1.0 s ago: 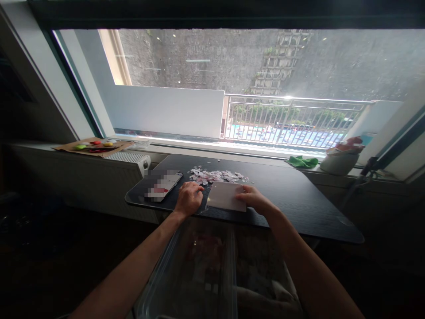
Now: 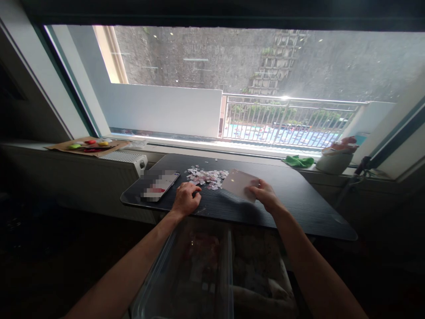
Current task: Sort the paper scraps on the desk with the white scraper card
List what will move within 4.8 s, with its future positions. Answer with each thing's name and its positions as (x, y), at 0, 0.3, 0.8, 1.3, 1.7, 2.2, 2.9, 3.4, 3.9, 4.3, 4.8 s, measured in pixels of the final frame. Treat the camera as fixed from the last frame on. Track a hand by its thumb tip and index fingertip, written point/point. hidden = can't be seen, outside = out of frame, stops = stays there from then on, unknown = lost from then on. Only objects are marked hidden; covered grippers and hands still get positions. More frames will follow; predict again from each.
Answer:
white scraper card: (240, 185) (234, 187) (242, 187) (239, 194) (244, 190) (261, 201) (272, 207) (280, 210) (277, 212) (272, 209) (268, 202)
small white paper scrap: hidden hidden (217, 195) (217, 195) (223, 197) (243, 211) (250, 219) (256, 219) (252, 220) (248, 220) hidden
left hand: (197, 193)/(201, 192) (197, 194)/(201, 192) (198, 194)/(202, 192) (197, 194)/(202, 193) (197, 194)/(202, 193) (197, 193)/(201, 193) (198, 193)/(200, 192) (227, 210)/(236, 207) (223, 211)/(227, 210) (201, 194)/(204, 192) (197, 191)/(200, 190)
right hand: (246, 188)/(248, 182) (242, 189)/(243, 183) (248, 190)/(249, 184) (247, 195)/(247, 189) (253, 194)/(254, 188) (269, 203)/(268, 199) (280, 210)/(277, 203) (287, 214)/(285, 207) (287, 215)/(284, 208) (280, 213)/(278, 207) (275, 207)/(274, 199)

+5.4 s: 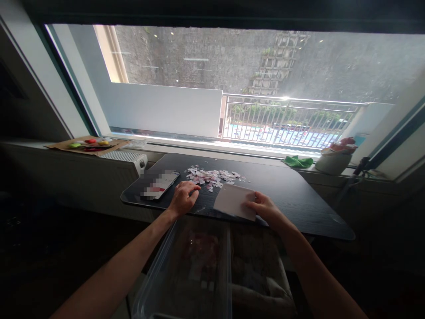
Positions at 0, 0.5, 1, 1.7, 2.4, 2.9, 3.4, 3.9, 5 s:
white scraper card: (236, 202) (243, 202) (240, 204) (233, 188) (234, 191) (229, 188) (239, 194) (240, 195) (265, 206)
left hand: (196, 191)/(200, 191) (196, 192)/(201, 191) (196, 192)/(201, 191) (196, 192)/(200, 191) (197, 193)/(202, 192) (204, 200)/(209, 194) (202, 201)/(208, 199) (201, 200)/(207, 199) (201, 198)/(204, 196)
right hand: (242, 205)/(243, 198) (250, 206)/(250, 198) (248, 206)/(247, 199) (240, 192)/(242, 187) (242, 193)/(243, 189) (237, 191)/(238, 187) (247, 197)/(248, 192) (248, 197)/(249, 192) (275, 210)/(270, 204)

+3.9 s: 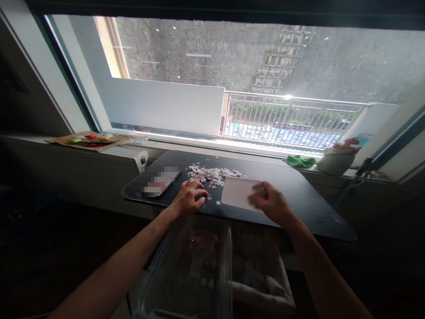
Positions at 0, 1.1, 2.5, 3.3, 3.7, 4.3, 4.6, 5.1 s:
white scraper card: (241, 193) (267, 205) (226, 187) (228, 200) (229, 199) (236, 185) (232, 183) (268, 197)
right hand: (250, 196)/(251, 191) (276, 209)/(271, 203) (233, 191)/(233, 185) (236, 202)/(234, 196) (237, 201)/(235, 194) (243, 186)/(245, 182) (239, 185)/(241, 182) (277, 202)/(274, 196)

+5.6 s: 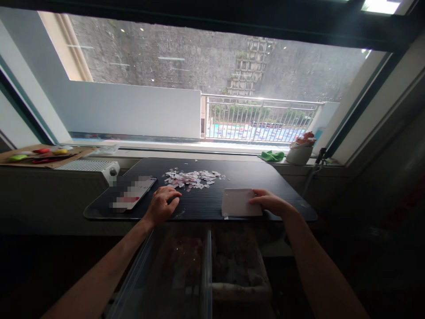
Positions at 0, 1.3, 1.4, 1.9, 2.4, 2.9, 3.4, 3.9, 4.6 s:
white scraper card: (241, 203) (225, 186) (225, 187) (220, 190) (219, 191) (227, 190) (229, 187) (224, 186) (234, 186)
left hand: (177, 197)/(181, 197) (176, 194)/(181, 193) (180, 194)/(185, 192) (185, 193)/(189, 193) (186, 193)/(190, 193) (198, 204)/(203, 193) (185, 202)/(189, 196) (179, 197)/(181, 187) (179, 196)/(180, 188)
right hand: (249, 204)/(245, 199) (234, 187)/(232, 184) (234, 188)/(233, 184) (230, 190)/(229, 186) (230, 190)/(230, 188) (239, 189)/(237, 186) (240, 187)/(238, 184) (233, 186)/(233, 185) (239, 181)/(240, 179)

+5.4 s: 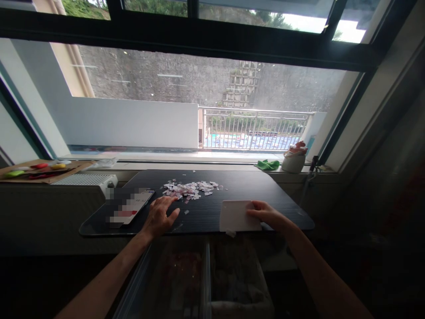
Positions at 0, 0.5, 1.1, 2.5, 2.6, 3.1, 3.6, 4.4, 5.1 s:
white scraper card: (239, 215) (213, 200) (207, 196) (207, 213) (208, 212) (210, 211) (210, 206) (200, 191) (225, 196)
right hand: (245, 214)/(244, 211) (220, 197)/(221, 196) (215, 194)/(215, 193) (213, 211)/(212, 206) (214, 210)/(213, 206) (215, 211)/(214, 206) (218, 203)/(218, 200) (207, 189)/(208, 187) (232, 195)/(233, 194)

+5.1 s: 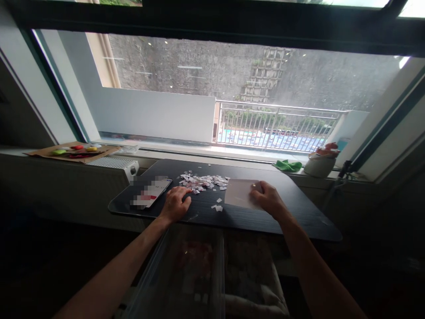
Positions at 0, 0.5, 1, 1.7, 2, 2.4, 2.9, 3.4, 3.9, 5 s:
white scraper card: (242, 193) (240, 197) (244, 197) (247, 201) (237, 192) (239, 197) (264, 195) (264, 211) (266, 215) (258, 213)
small clump of white paper scraps: (217, 207) (218, 208) (224, 211) (227, 212) (231, 210) (234, 212) (242, 209) (245, 221) (245, 225) (243, 227)
right hand: (250, 193)/(251, 192) (251, 195)/(251, 195) (254, 196)/(255, 196) (258, 199)/(258, 198) (248, 192)/(248, 191) (252, 197)/(253, 196) (274, 196)/(275, 195) (272, 210)/(269, 205) (273, 213)/(270, 208) (264, 213)/(262, 209)

